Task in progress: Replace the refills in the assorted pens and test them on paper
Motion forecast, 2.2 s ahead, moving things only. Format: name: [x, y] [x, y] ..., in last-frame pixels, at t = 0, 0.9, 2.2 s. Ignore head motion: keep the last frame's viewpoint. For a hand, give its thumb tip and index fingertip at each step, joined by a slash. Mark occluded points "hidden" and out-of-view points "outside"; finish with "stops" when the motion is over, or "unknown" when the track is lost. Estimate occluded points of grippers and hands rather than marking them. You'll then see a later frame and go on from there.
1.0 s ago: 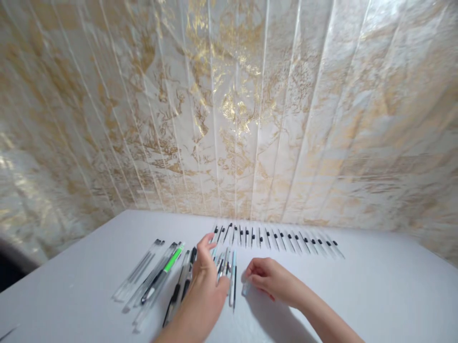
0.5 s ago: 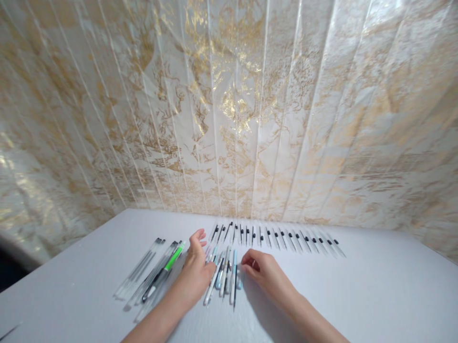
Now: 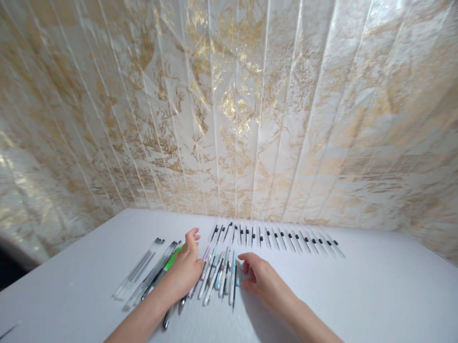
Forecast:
clear pen with black cap: [182, 302] [182, 302] [189, 276]
left hand: [195, 261]/[198, 233] [194, 262]/[199, 235] [187, 267]/[189, 265]
right hand: [250, 285]/[238, 262] [256, 275]/[239, 258] [256, 273]/[240, 262]

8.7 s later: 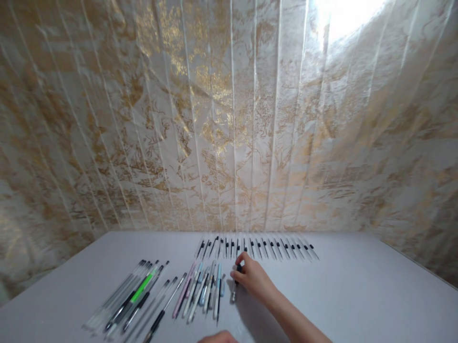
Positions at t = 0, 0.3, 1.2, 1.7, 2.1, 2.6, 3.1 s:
clear pen with black cap: [237, 280] [227, 282] stops
black pen grip with refill: hidden hidden [240, 306] [233, 300] stops
right hand: [237, 275]/[239, 265] [233, 279]/[233, 281] [245, 286]/[236, 269] [241, 294]/[231, 276] [242, 294]/[231, 277] [246, 288]/[235, 274] [261, 290]/[251, 277]

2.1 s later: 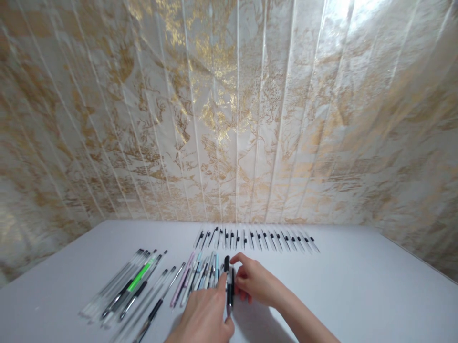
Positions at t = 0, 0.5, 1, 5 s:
green pen: [138, 277] [138, 277] [140, 276] [252, 275]
left hand: [220, 316]/[223, 275] [187, 276]/[196, 270] [127, 286]/[127, 293] unknown
right hand: [241, 285]/[229, 268] [244, 279]/[234, 265] [260, 281]/[250, 268] [248, 267]/[252, 270]

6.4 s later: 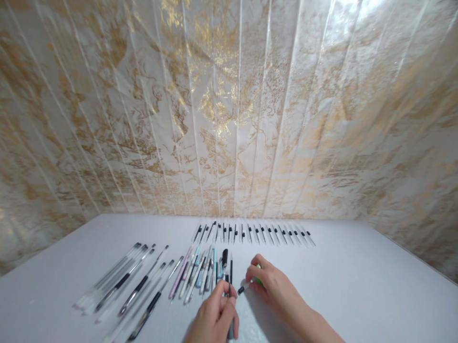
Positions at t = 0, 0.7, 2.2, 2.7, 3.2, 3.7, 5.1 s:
green pen: [256, 281] [255, 285] [247, 280] [243, 276] [243, 273] stops
gray pen grip with refill: [232, 324] [234, 326] [241, 287] [236, 281] [236, 282] [236, 278] [237, 278]
clear pen with black grip: [141, 284] [141, 284] [141, 284] [141, 284] [141, 284] [141, 284] [187, 281]
left hand: [238, 293]/[236, 300] [243, 297]/[243, 305] [234, 306]/[240, 279] [232, 293]/[240, 268] [229, 301]/[240, 273] [233, 292]/[238, 266] [177, 291]/[182, 295]
right hand: [258, 282]/[246, 284] [258, 297]/[242, 284] [256, 309]/[245, 268] [254, 297]/[242, 269] [255, 293]/[242, 270] [257, 290]/[244, 272] [269, 284]/[258, 278]

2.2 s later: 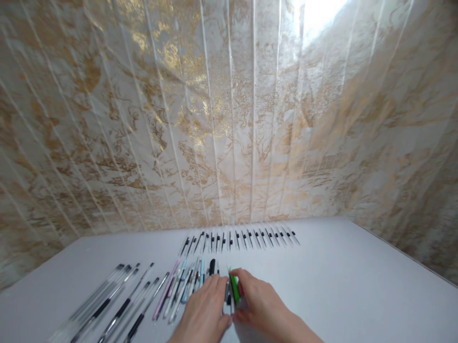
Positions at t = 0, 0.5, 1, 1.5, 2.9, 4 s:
green pen: [235, 289] [231, 285] [231, 282] [231, 281] [228, 276] [228, 276]
gray pen grip with refill: [228, 297] [224, 291] [223, 292] [223, 288] stops
clear pen with black grip: [123, 308] [123, 308] [123, 308] [123, 308] [170, 298] [247, 301]
left hand: [221, 318]/[228, 288] [219, 304]/[228, 277] [216, 313]/[228, 283] [219, 303]/[225, 275] [160, 311]/[166, 314] [229, 311]/[226, 323]
right hand: [243, 317]/[233, 277] [242, 305]/[230, 278] [243, 301]/[230, 279] [245, 298]/[231, 281] [250, 289]/[244, 285] [262, 279]/[259, 292]

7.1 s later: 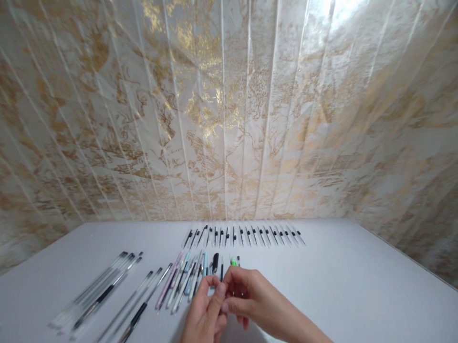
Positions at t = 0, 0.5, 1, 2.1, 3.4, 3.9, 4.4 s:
clear pen with black grip: [105, 293] [105, 293] [105, 293] [105, 293] [107, 290] [103, 296] [158, 280]
left hand: [223, 280]/[222, 288] [216, 291]/[216, 275] [248, 320]/[249, 317] [226, 306]/[242, 307] [103, 295]/[101, 298] [101, 301]/[92, 309] [157, 291]/[162, 294]
right hand: [224, 307]/[227, 300] [227, 316]/[218, 307] [256, 270]/[247, 267] [254, 289]/[250, 274] unknown

